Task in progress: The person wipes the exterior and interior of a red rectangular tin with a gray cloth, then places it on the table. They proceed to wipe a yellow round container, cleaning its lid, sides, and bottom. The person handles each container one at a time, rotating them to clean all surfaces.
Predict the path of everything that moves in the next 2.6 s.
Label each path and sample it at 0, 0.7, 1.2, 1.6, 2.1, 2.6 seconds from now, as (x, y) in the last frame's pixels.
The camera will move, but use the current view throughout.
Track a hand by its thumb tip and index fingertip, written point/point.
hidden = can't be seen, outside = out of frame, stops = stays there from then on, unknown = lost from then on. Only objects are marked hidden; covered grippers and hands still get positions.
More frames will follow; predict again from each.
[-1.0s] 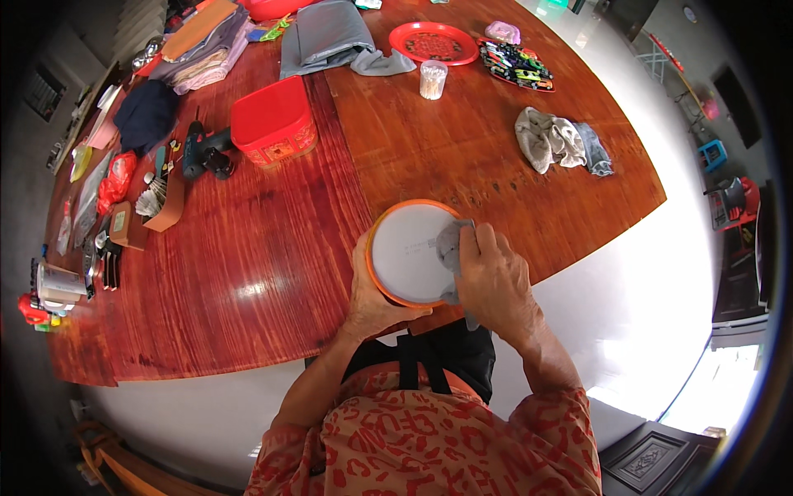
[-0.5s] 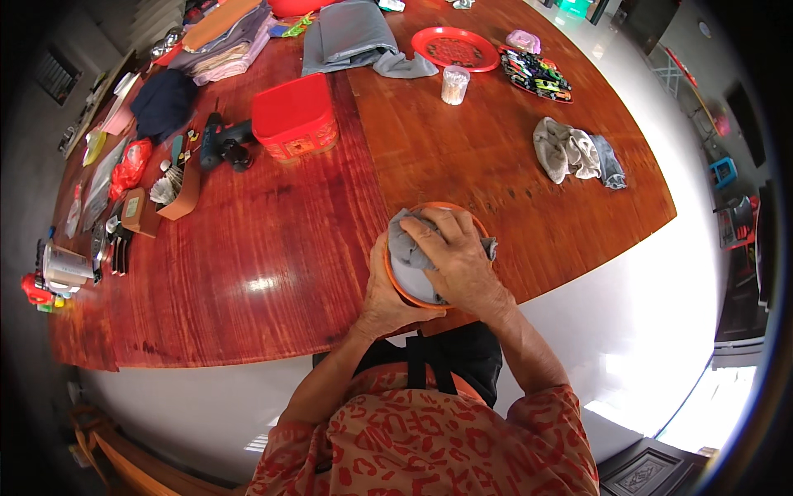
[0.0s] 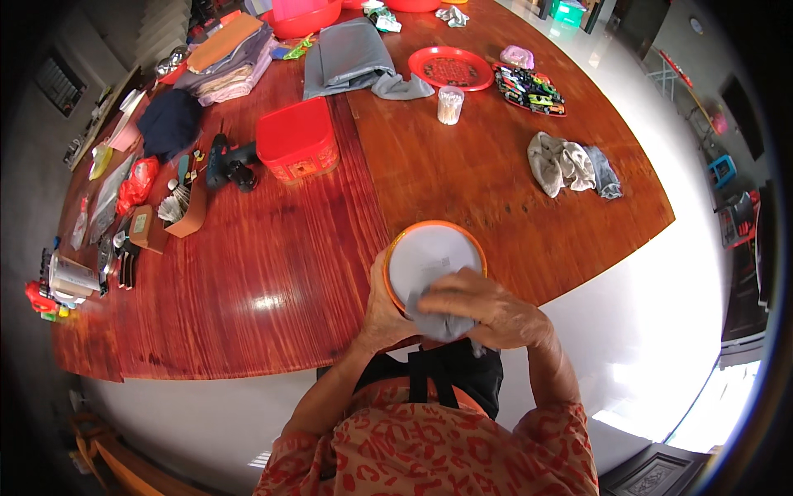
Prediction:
yellow round container: (434, 268) (416, 257) (395, 251) (418, 232) (423, 193) (396, 143)
gray wiping cloth: (439, 312) (493, 273) (471, 233) (483, 226) (478, 194) (460, 188)
left hand: (444, 319)/(402, 248) (395, 281)/(359, 234) (342, 250)/(388, 240) (358, 224)/(378, 218) (410, 208)/(379, 194) (373, 141)/(359, 155)
right hand: (457, 321)/(427, 303) (490, 266)/(485, 242) (442, 254)/(464, 207) (461, 227)/(487, 197) (467, 192)/(481, 172) (462, 196)/(469, 165)

